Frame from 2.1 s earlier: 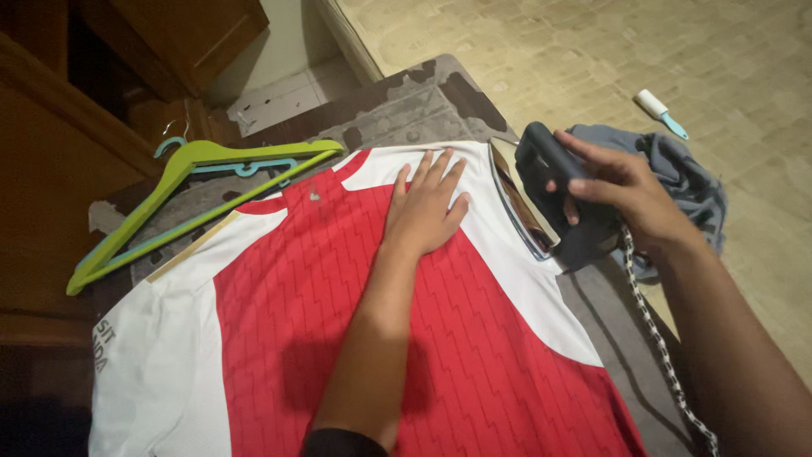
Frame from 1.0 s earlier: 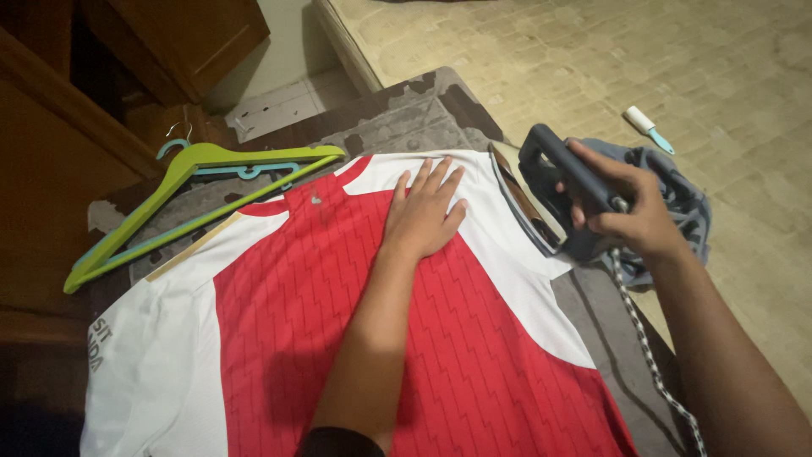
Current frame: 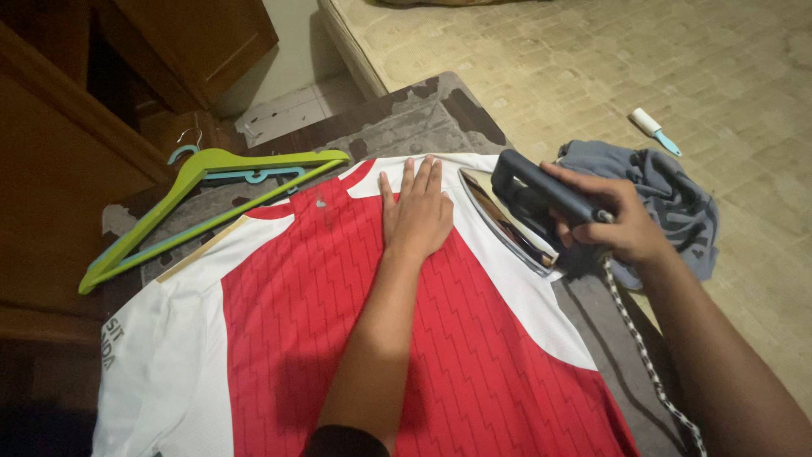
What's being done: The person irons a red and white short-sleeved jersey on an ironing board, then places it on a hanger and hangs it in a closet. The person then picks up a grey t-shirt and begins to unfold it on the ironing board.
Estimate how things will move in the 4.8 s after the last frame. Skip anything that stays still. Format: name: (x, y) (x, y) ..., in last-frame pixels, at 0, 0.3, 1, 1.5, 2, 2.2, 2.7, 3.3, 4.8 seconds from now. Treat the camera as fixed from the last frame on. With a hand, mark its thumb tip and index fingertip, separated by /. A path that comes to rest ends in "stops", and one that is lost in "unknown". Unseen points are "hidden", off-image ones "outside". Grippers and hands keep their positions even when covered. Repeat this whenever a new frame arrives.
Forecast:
dark blue clothes iron: (527, 213) (526, 209) (536, 214) (544, 216) (534, 203) (526, 222) (530, 213) (539, 209) (502, 214)
left hand: (443, 198)/(434, 162) (446, 201)/(436, 164) (448, 200)/(440, 164) (446, 199)/(439, 165) (442, 197)/(435, 162) (431, 198)/(433, 159) (438, 192)/(435, 161) (441, 191)/(439, 162) (379, 200)/(360, 179)
right hand: (583, 238)/(544, 169) (577, 237)/(544, 167) (591, 241)/(552, 169) (595, 237)/(561, 166) (571, 225)/(551, 158) (583, 250)/(542, 178) (577, 239)/(545, 168) (595, 237)/(563, 163) (535, 241)/(518, 168)

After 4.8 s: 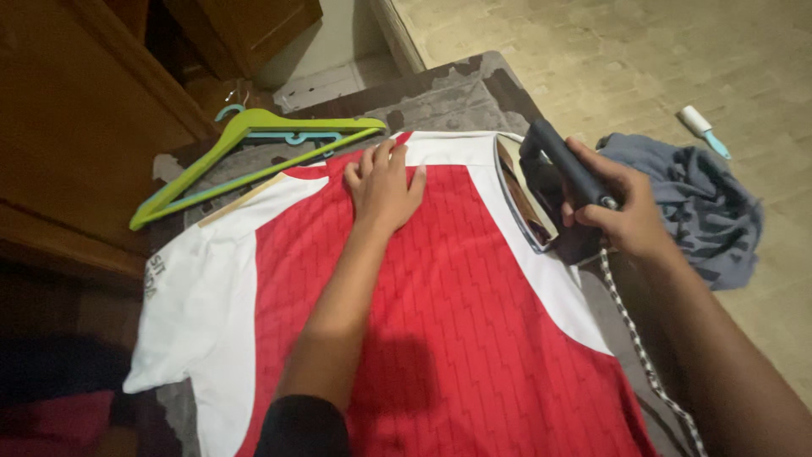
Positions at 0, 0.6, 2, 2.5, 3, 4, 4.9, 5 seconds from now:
dark blue clothes iron: (549, 190) (549, 199) (529, 183) (515, 185) (515, 190) (516, 224) stops
left hand: (420, 174)/(401, 152) (415, 179)/(396, 150) (416, 179)/(405, 142) (458, 175)/(450, 139) stops
right hand: (583, 220)/(569, 143) (588, 229)/(570, 151) (550, 212)/(545, 137) (530, 216)/(531, 143) (529, 221)/(526, 143) (531, 292)/(530, 264) (529, 282)/(528, 256) (528, 283)/(529, 256)

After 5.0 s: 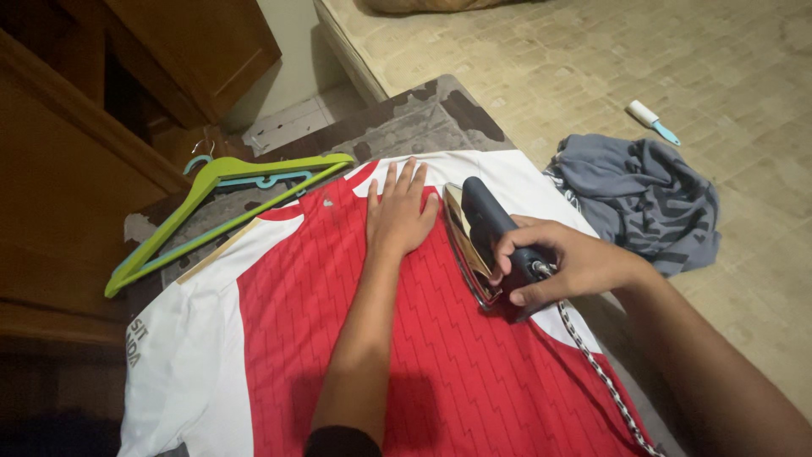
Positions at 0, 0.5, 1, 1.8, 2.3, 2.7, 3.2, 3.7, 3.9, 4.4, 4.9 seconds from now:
dark blue clothes iron: (487, 244) (490, 247) (488, 242) (488, 239) (486, 241) (485, 239) (480, 243) (468, 245) (473, 237) (476, 237) (484, 317)
left hand: (433, 199)/(419, 165) (432, 240)/(412, 200) (405, 270)/(379, 230) (406, 273)/(381, 234) (405, 272)/(379, 233) (408, 274)/(381, 234) (407, 279)/(384, 236) (412, 283)/(400, 240) stops
right hand: (511, 303)/(508, 276) (510, 300)/(508, 276) (511, 286)/(509, 264) (511, 286)/(508, 264) (515, 286)/(507, 263) (512, 284)/(495, 257) (509, 287)/(502, 260) (506, 294)/(494, 264) (500, 284)/(497, 253) (503, 284)/(500, 254) (530, 393)/(523, 357)

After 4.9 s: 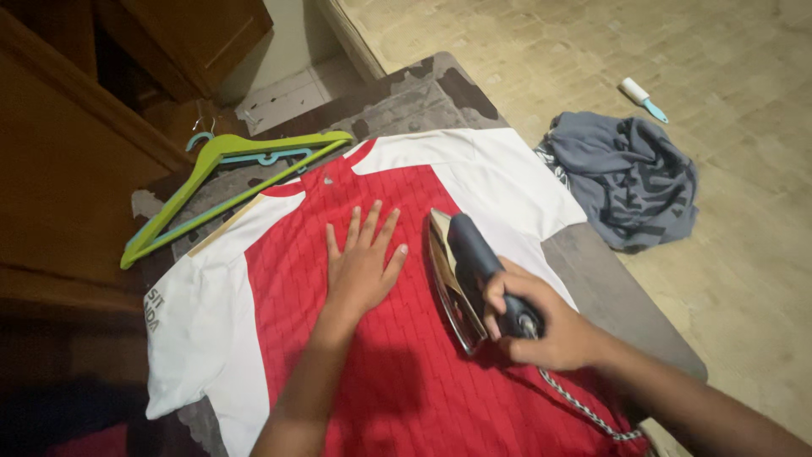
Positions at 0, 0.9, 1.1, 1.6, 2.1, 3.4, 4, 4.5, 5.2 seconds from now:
dark blue clothes iron: (472, 279) (518, 277) (523, 283) (515, 352) (549, 333) (582, 366) (609, 347) (512, 377) (502, 349)
left hand: (405, 248)/(394, 208) (457, 342)/(437, 288) (456, 351)/(436, 296) (468, 393)/(439, 333) (467, 392)/(439, 331) (370, 423)/(329, 378) (446, 409)/(410, 355) (470, 415)/(432, 354) (465, 413)/(433, 354)
right hand: (512, 348)/(507, 315) (540, 341)/(541, 313) (543, 355)/(544, 325) (554, 446)/(549, 418) (584, 416)/(582, 393) outside/(637, 436) (641, 444)/(654, 422) outside/(562, 445) (553, 431)/(549, 405)

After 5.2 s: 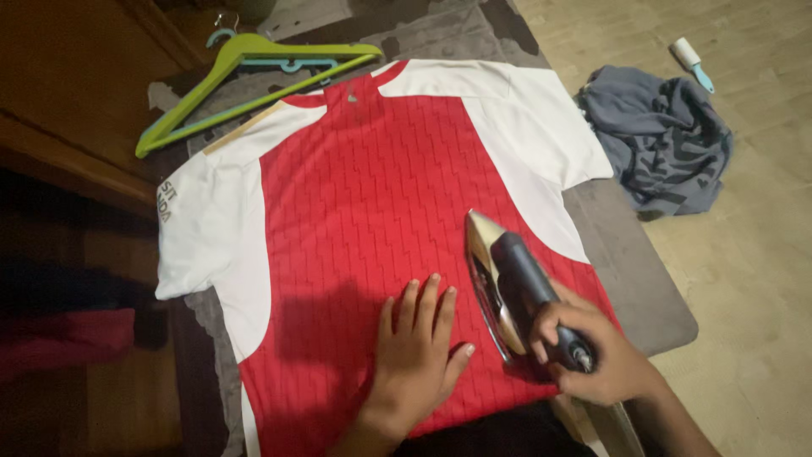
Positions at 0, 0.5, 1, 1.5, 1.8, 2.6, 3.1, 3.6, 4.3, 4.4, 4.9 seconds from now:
dark blue clothes iron: (518, 292) (506, 264) (493, 250) (484, 213) (470, 217) (470, 158) (458, 148) (447, 128) (446, 124) (449, 122) (454, 123)
left hand: (470, 348)/(447, 289) (433, 253)/(417, 207) (420, 176)/(401, 133) (421, 168)/(402, 129) (415, 168)/(403, 129) (409, 167)/(400, 133) (397, 126)/(391, 92) (394, 126)/(391, 94) (393, 122)/(390, 95) (392, 122)/(390, 95) (386, 122)/(389, 94)
right hand: (557, 373)/(559, 349) (537, 340)/(539, 316) (526, 319)/(529, 293) (521, 276)/(521, 251) (526, 270)/(520, 248) (498, 205)/(500, 178) (482, 198)/(483, 171) (472, 170)/(470, 144) (478, 166)/(472, 136) (479, 163)/(476, 134) (483, 164)/(481, 137)

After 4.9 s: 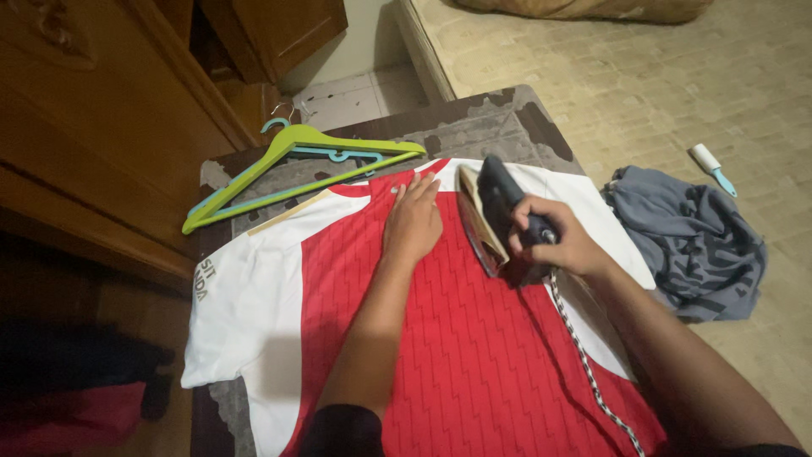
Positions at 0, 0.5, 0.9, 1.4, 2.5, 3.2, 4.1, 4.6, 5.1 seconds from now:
dark blue clothes iron: (500, 216) (481, 193) (471, 208) (470, 207) (472, 203) (464, 216) (481, 256) (480, 264) (497, 248)
left hand: (431, 206)/(436, 182) (428, 202)/(412, 174) (421, 204)/(414, 175) (424, 203)/(414, 173) (419, 203)/(412, 174) (416, 202)/(413, 177) (412, 203)/(415, 173) (420, 202)/(416, 174) (444, 264)/(422, 223)
right hand: (527, 255)/(526, 230) (500, 230)/(500, 207) (502, 244)/(498, 221) (498, 239)/(494, 215) (499, 238)/(498, 214) (495, 248)/(489, 226) (517, 298)/(515, 275) (514, 307)/(512, 283) (523, 290)/(521, 268)

